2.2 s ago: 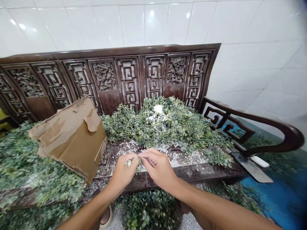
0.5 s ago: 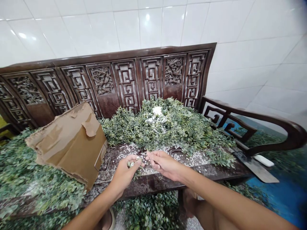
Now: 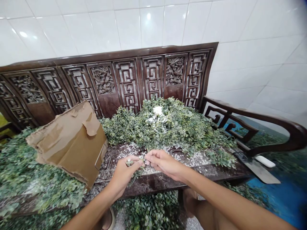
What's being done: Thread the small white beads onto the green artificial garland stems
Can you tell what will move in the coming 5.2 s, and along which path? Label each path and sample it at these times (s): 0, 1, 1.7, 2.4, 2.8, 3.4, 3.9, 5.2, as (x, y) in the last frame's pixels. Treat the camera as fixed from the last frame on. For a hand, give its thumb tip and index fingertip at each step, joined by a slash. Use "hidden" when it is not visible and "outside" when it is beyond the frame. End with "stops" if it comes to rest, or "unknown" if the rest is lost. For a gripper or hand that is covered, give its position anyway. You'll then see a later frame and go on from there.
left hand: (143, 161)/(144, 163) (144, 161)/(144, 166) (142, 163)/(143, 169) (144, 162)/(144, 162) (142, 162)/(142, 165) stops
right hand: (144, 156)/(147, 162) (145, 160)/(137, 159) (144, 164)/(136, 166) (145, 160)/(141, 158) (145, 163)/(138, 163) stops

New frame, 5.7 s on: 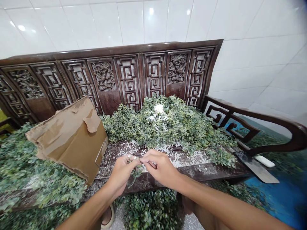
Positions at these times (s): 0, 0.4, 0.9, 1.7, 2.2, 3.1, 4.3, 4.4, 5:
left hand: (142, 158)/(141, 163) (142, 157)/(142, 161) (141, 158)/(140, 162) (143, 159)/(139, 164) (142, 159)/(141, 162) (143, 156)/(142, 162) (145, 160)/(145, 167) (145, 161)/(145, 168) (144, 165)/(144, 170)
right hand: (145, 162)/(139, 165) (144, 160)/(138, 163) (144, 160)/(137, 161) (144, 160)/(137, 163) (144, 160)/(137, 161) (146, 154)/(139, 155) (145, 159)/(142, 161) (145, 160)/(143, 162) (143, 165)/(144, 167)

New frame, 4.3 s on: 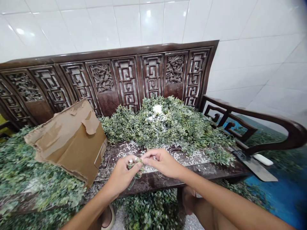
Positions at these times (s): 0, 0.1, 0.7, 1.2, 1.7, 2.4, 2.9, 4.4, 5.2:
green artificial leaf sprig: (136, 167) (136, 167) (137, 168) (138, 168) (142, 181) hidden hidden hidden hidden
green artificial leaf sprig: hidden hidden hidden hidden hidden (136, 171) (133, 169) (140, 163) (139, 162)
left hand: (143, 161)/(143, 168) (143, 162)/(143, 169) (143, 166)/(142, 171) (143, 164)/(142, 169) (146, 181)/(145, 185) (156, 199)/(155, 187) (134, 171)/(135, 169) (145, 163)/(145, 165) (144, 157)/(145, 164)
right hand: (143, 160)/(140, 162) (143, 161)/(142, 163) (141, 166)/(142, 168) (145, 164)/(144, 167) (153, 179)/(150, 182) (162, 148)/(160, 151) (158, 151)/(159, 152) (147, 160)/(146, 162) (146, 160)/(147, 159)

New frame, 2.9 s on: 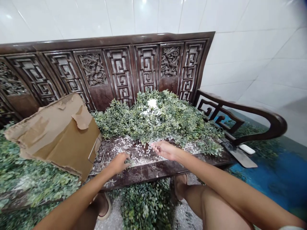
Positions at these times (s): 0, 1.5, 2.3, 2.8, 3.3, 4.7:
green artificial leaf sprig: (128, 162) (134, 156) (132, 155) (132, 156) stops
left hand: (129, 164)/(129, 162) (139, 156)/(139, 158) (137, 150)/(138, 156) (137, 154)/(139, 159) stops
right hand: (152, 144)/(153, 145) (140, 152)/(140, 154) (139, 153)/(140, 152) (141, 151)/(141, 151) (141, 150)/(140, 154) (138, 150)/(140, 154)

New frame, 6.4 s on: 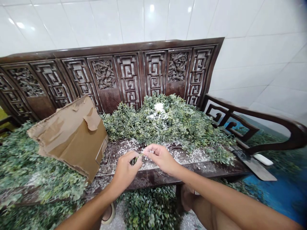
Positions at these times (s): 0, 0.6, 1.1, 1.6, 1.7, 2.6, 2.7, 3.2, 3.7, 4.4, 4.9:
left hand: (140, 157)/(142, 164) (140, 158)/(141, 165) (141, 158)/(141, 166) (139, 152)/(142, 158) (139, 153)/(141, 159) (141, 152)/(141, 155) (142, 154)/(142, 156) (141, 151)/(141, 153) (145, 154)/(144, 158) (143, 155)/(144, 156) (144, 155)/(143, 159)
right hand: (144, 152)/(144, 154) (144, 153)/(143, 156) (143, 154)/(142, 157) (148, 147)/(147, 145) (147, 147)/(147, 147) (144, 153)/(144, 156) (144, 153)/(145, 156) (145, 151)/(146, 155) (145, 154)/(146, 158) (143, 154)/(142, 154) (146, 156)/(145, 157)

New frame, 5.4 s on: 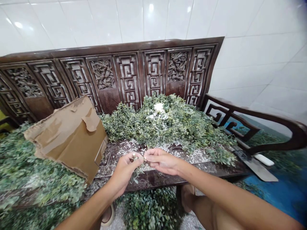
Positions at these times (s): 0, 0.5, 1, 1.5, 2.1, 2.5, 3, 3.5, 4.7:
green artificial leaf sprig: (137, 166) (138, 167) (140, 169) (138, 160) (136, 161) (136, 164) (135, 165) (132, 160) (134, 162)
left hand: (145, 158)/(144, 163) (146, 159)/(145, 163) (147, 162)/(146, 164) (138, 151)/(137, 153) (144, 157)/(143, 155) (146, 165)/(144, 162) (143, 164)/(142, 156) (144, 156)/(144, 159) (143, 158)/(146, 159)
right hand: (146, 159)/(146, 160) (147, 160)/(146, 160) (149, 162)/(149, 162) (143, 153)/(145, 161) (140, 161)/(145, 163) (141, 166)/(145, 166) (153, 152)/(150, 145) (151, 144)/(156, 152) (142, 157)/(142, 157)

